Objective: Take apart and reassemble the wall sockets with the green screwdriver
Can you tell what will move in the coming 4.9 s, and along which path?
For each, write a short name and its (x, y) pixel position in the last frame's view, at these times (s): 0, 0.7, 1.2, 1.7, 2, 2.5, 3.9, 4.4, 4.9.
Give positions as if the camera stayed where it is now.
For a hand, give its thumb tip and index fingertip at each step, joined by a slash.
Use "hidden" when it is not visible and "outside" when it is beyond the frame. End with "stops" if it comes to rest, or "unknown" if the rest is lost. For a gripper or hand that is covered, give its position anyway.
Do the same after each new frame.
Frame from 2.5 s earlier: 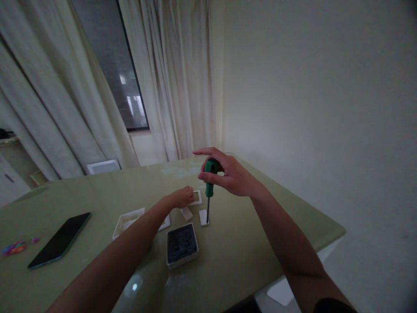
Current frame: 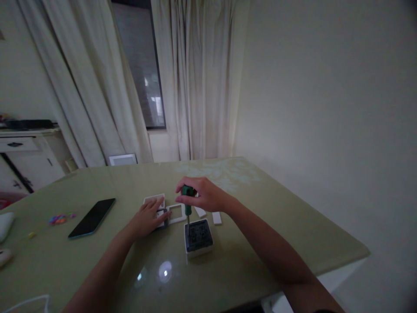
left hand: (167, 212)/(163, 198) (177, 215)/(180, 213) (194, 252)/(198, 219) (196, 252)/(199, 224) (195, 254)/(199, 223) (195, 254)/(199, 222) (194, 254)/(200, 223) (194, 254)/(200, 224) (191, 224)/(197, 225)
right hand: (175, 202)/(177, 195) (176, 202)/(178, 195) (177, 203)/(178, 194) (181, 201)/(187, 197) (183, 199)/(183, 194) (181, 196)/(180, 194) (184, 198)/(180, 194) (183, 201)/(179, 195) (179, 203)/(176, 195)

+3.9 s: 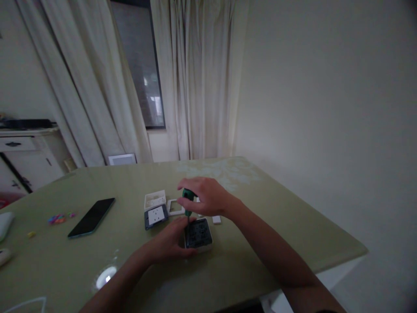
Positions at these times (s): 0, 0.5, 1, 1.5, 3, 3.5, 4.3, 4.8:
green-handled screwdriver: (188, 208) (188, 207) (187, 205) (188, 202) (187, 203) (189, 203) (190, 199) (214, 170)
left hand: (193, 253)/(199, 222) (193, 252)/(199, 223) (191, 223)/(196, 224) (195, 224)/(193, 226) (192, 220)/(189, 222) (188, 227)/(189, 227) (187, 226)/(187, 229) (187, 218)/(185, 223)
right hand: (183, 197)/(179, 193) (182, 200)/(178, 194) (178, 202)/(175, 194) (176, 206)/(174, 193) (177, 205)/(175, 191) (176, 202)/(174, 188) (179, 196)/(177, 183) (210, 158)/(212, 148)

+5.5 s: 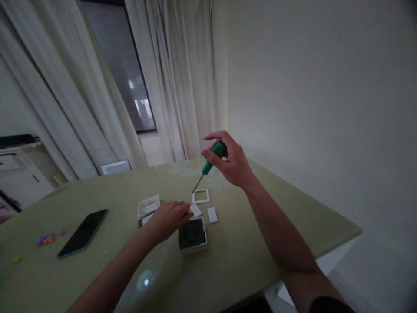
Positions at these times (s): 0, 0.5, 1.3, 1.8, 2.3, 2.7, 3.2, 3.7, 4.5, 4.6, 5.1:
green-handled screwdriver: (208, 165) (214, 162) (217, 162) (234, 152) (256, 145) (247, 148) (246, 147) (236, 152) (234, 155) (235, 153) (238, 152)
dark grey switch module: (192, 233) (192, 233) (194, 230) (211, 195) (224, 191) (220, 191) stops
white square mounting box: (194, 246) (194, 246) (194, 246) (194, 246) (194, 246) (197, 242) (235, 211) (234, 213) (234, 213) (234, 213) (227, 207)
left hand: (191, 213)/(185, 218) (204, 193)/(202, 190) (190, 239)/(194, 228) (207, 190)/(205, 198) (217, 201)/(217, 192) (198, 259)/(203, 223) (236, 229)/(234, 202) (214, 224)/(215, 217) unknown
right hand: (202, 152)/(205, 141) (207, 150)/(210, 139) (212, 147)/(216, 137) (233, 133)/(237, 125) (266, 120)/(264, 117) (252, 123)/(254, 120) (250, 124)/(253, 120) (236, 131)/(240, 125) stops

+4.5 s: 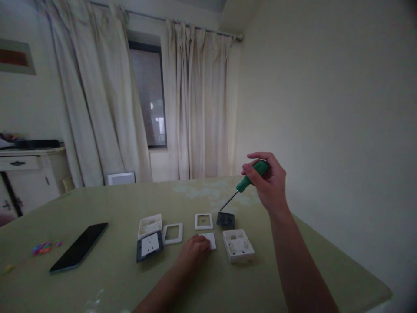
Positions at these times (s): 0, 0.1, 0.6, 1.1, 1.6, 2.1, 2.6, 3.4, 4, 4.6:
green-handled screwdriver: (244, 183) (244, 182) (247, 182) (210, 207) (188, 236) (188, 237) (201, 214) (211, 203) (215, 203) (213, 209)
white square mounting box: (238, 246) (238, 246) (232, 237) (228, 238) stops
white square mounting box: (150, 225) (150, 225) (150, 225) (150, 225) (153, 222) (150, 226) (172, 245) (181, 293) stops
white socket with grey rim: (150, 245) (150, 245) (150, 245) (150, 245) (150, 245) (150, 245) (150, 243) (150, 239) (181, 262) (188, 275)
right hand: (244, 164)/(249, 157) (245, 164)/(250, 156) (247, 163)/(251, 156) (200, 200)/(207, 195) (176, 235)/(182, 226) (176, 239)/(183, 230) (193, 210)/(199, 206) (206, 196)/(213, 194) (211, 194)/(217, 191) (207, 199)/(215, 196)

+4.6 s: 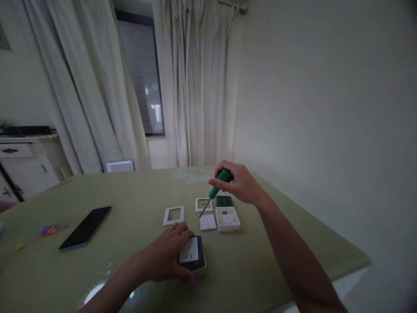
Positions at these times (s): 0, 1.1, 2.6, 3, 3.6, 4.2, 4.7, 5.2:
green-handled screwdriver: (214, 191) (193, 220) (193, 224) stops
left hand: (194, 282)/(195, 243) (201, 270)/(202, 234) (202, 269)/(203, 238) (199, 266)/(203, 235) (202, 267)/(203, 236) (183, 289)/(195, 232) (189, 281)/(195, 246) (191, 282)/(196, 248)
right hand: (209, 182)/(217, 180) (197, 216)/(200, 216) (195, 221)/(198, 219) stops

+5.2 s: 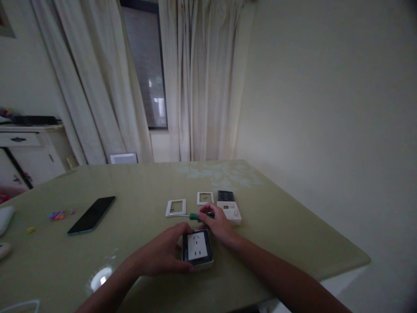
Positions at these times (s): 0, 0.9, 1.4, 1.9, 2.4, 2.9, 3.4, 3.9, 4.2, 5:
green-handled screwdriver: (195, 217) (204, 201) stops
left hand: (192, 270)/(197, 239) (176, 215)/(176, 200) (172, 209)/(172, 210) (186, 222)/(185, 228) (188, 237)/(190, 241) (187, 239)/(190, 243) (188, 245)/(192, 245) (188, 245)/(192, 251) (190, 246)/(192, 252) (193, 247)/(191, 253)
right hand: (197, 213)/(201, 212) (210, 199)/(212, 201) stops

